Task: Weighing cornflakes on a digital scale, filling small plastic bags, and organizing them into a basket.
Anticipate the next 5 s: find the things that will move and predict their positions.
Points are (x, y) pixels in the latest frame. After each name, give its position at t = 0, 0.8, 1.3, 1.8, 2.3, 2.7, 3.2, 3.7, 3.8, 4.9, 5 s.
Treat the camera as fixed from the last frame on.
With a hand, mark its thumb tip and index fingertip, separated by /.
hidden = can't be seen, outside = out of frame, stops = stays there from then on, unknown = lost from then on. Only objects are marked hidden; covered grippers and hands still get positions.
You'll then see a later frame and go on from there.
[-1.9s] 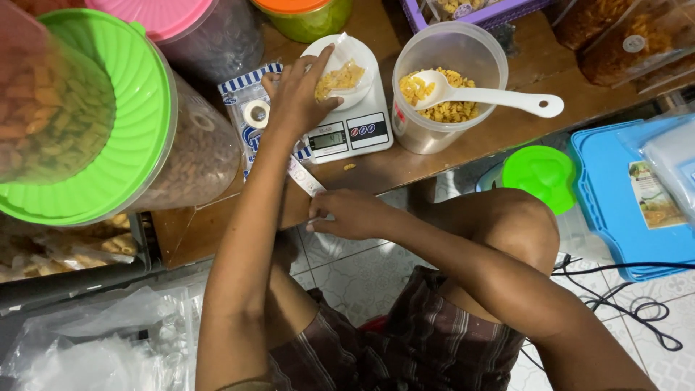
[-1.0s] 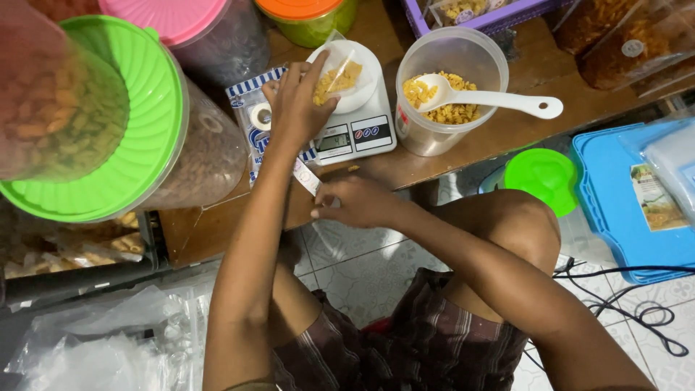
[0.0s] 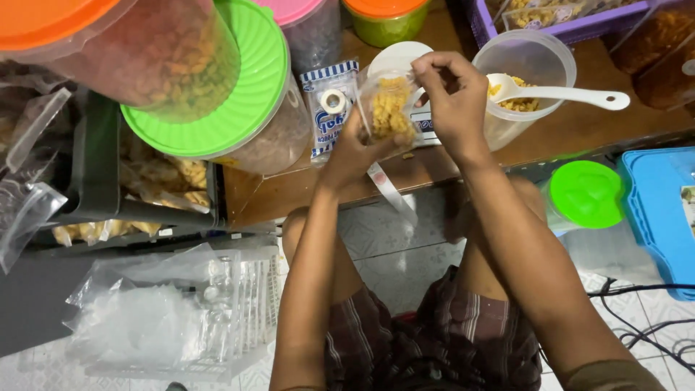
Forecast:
clear pouch of yellow snacks: (390, 109) (387, 134) (382, 137) (382, 118) (396, 121) (389, 95) (365, 107) (386, 114) (388, 119) (384, 127) (386, 118)
left hand: (404, 139)/(387, 98) (366, 104)/(380, 101) (358, 101)/(376, 106) (366, 109)/(384, 108) (394, 135)/(399, 117) (375, 127)/(350, 85) (315, 100)/(316, 107) (342, 101)/(341, 107) (348, 105)/(344, 109) (332, 113)/(341, 130) (342, 115)/(352, 122)
right hand: (418, 64)/(417, 67) (397, 86)/(399, 92) (395, 84)/(400, 97) (403, 77)/(401, 82) (417, 67)/(415, 81) (420, 76)/(426, 73) (398, 118)/(398, 119) (415, 140)/(415, 136) (418, 141)/(418, 138) (426, 115)/(424, 131) (429, 118)/(427, 137)

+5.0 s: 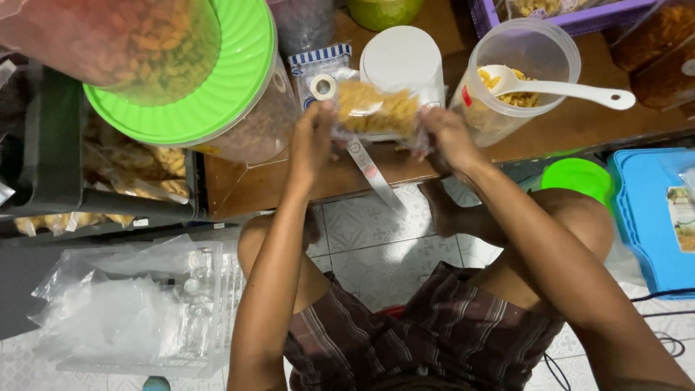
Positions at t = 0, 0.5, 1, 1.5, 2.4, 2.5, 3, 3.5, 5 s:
clear pouch of yellow snacks: (378, 110) (377, 125) (378, 132) (364, 134) (355, 127) (351, 119) (356, 116) (356, 106) (381, 139)
left hand: (331, 105)/(341, 113) (313, 104)/(325, 104) (339, 108)/(344, 101) (331, 110)/(343, 127) (313, 104)/(328, 121) (310, 98)/(326, 116) (319, 96)/(328, 106) (304, 90)/(321, 90) (392, 138)/(380, 125)
right hand: (423, 111)/(420, 131) (420, 113)/(421, 132) (419, 117)/(415, 130) (398, 134)/(395, 139) (379, 173)/(384, 184) (383, 188)/(386, 200) (383, 175)/(385, 183) (398, 131)/(388, 129) (385, 131)/(392, 117)

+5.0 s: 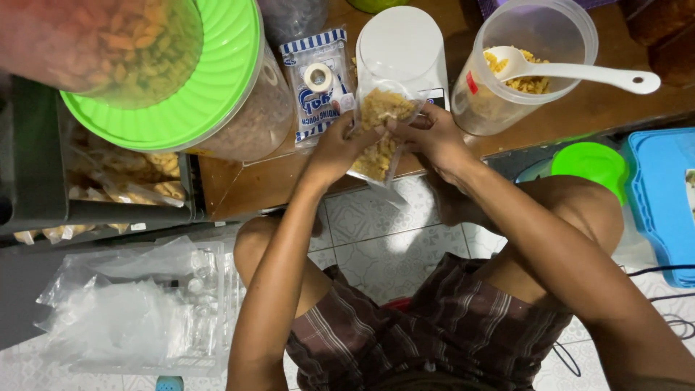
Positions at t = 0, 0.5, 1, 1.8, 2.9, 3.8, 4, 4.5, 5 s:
clear pouch of yellow snacks: (380, 133) (363, 128) (336, 140) (313, 150) (328, 134) (327, 137) (324, 138) (333, 141) (343, 144)
white sticker backing strip: (393, 194) (393, 194) (383, 195) (377, 165) (366, 171) (367, 168) (364, 168) (367, 154) (347, 207)
round pink sticker: hidden hidden (378, 187) (366, 133) (363, 128) hidden hidden (375, 108) (376, 104)
left hand: (391, 132)/(378, 117) (371, 123)/(348, 94) (359, 167)/(319, 117) (306, 142)/(309, 126) (317, 119)/(323, 102) (313, 132)/(331, 116) (314, 120)/(313, 104) (321, 132)/(335, 108) (332, 135)/(346, 124)
right hand: (384, 124)/(391, 108) (379, 109)/(375, 111) (371, 166)/(368, 145) (367, 145)/(362, 116) (357, 134)/(356, 103) (364, 125)/(368, 119) (361, 127)/(368, 115) (368, 106)/(376, 125) (373, 99)/(370, 103)

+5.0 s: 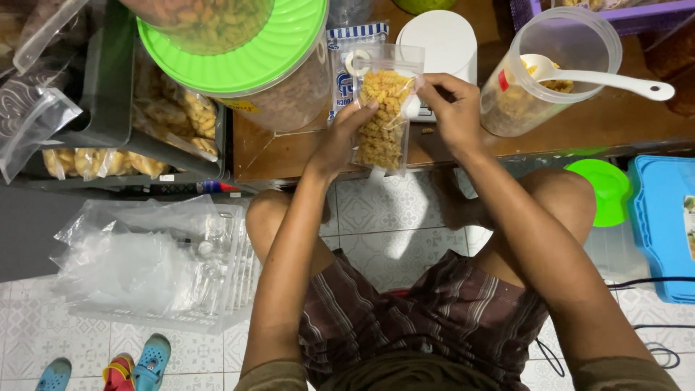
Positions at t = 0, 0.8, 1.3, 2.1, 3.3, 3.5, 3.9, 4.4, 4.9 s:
clear pouch of yellow snacks: (384, 114) (381, 98) (394, 101) (394, 100) (392, 95) (393, 95) (397, 94) (383, 96) (382, 94)
white sticker backing strip: (379, 173) (400, 175) stops
round pink sticker: (419, 83) (416, 81) (399, 88) (399, 91) (400, 94) (401, 94) (404, 95) (385, 84) (384, 84)
left hand: (379, 101)/(388, 98) (373, 92)/(371, 75) (392, 97)/(396, 75) (396, 93)/(395, 73) (394, 96)/(392, 78) (395, 97)/(393, 82) (398, 98)/(395, 87) (383, 102)/(378, 77) (383, 110)/(375, 72)
right hand: (417, 78)/(413, 82) (415, 84)/(425, 53) (405, 91)/(417, 62) (403, 93)/(415, 64) (403, 94)/(415, 67) (403, 95)/(417, 65) (404, 93)/(420, 67) (406, 99)/(411, 64) (398, 121)/(392, 86)

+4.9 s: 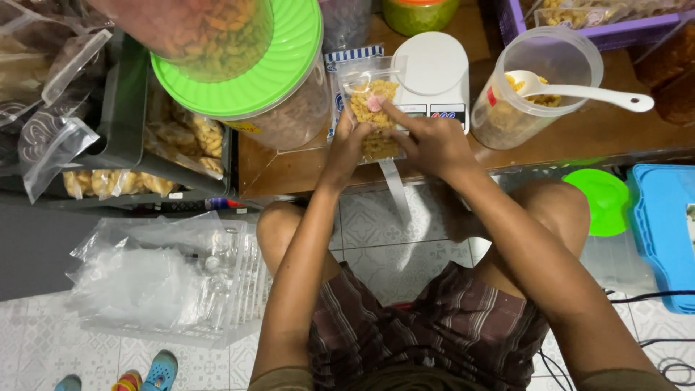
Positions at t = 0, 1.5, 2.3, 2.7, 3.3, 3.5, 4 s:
clear pouch of yellow snacks: (374, 112) outside outside outside outside outside outside
round pink sticker: (375, 103) outside outside outside hidden hidden hidden
left hand: (375, 127)/(367, 92) outside outside outside outside outside outside
right hand: (390, 137)/(382, 105) outside outside outside outside outside outside

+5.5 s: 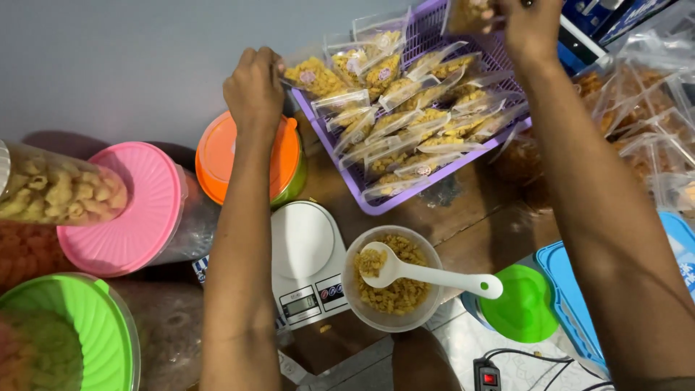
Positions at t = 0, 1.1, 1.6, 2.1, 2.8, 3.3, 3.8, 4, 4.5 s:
clear pouch of yellow snacks: (469, 13) (494, 36) (470, 45) stops
clear pouch of yellow snacks: (314, 76) (364, 55) (344, 72) stops
clear pouch of yellow snacks: hidden hidden (376, 149) (376, 149) (381, 153) (379, 147) (486, 11) (510, 41) (476, 68)
clear pouch of yellow snacks: (494, 123) (494, 123) (494, 123) (488, 130) (492, 130) (526, 95) (572, 56) (560, 69) (522, 85)
left hand: (272, 63)/(273, 67) (359, 50)/(365, 32) (331, 117)/(336, 113) (358, 154)/(359, 136) (354, 149)/(367, 137) (360, 107)/(355, 119) outside (498, 8)/(508, 3) (439, 85)/(470, 29)
right hand: outside (497, 19)/(512, 22) (478, 79)/(491, 72) (493, 121)/(493, 101) (508, 138)/(505, 109) (593, 53)/(567, 55) (633, 24)/(627, 8) (602, 49)/(591, 43) (543, 81)/(543, 77)

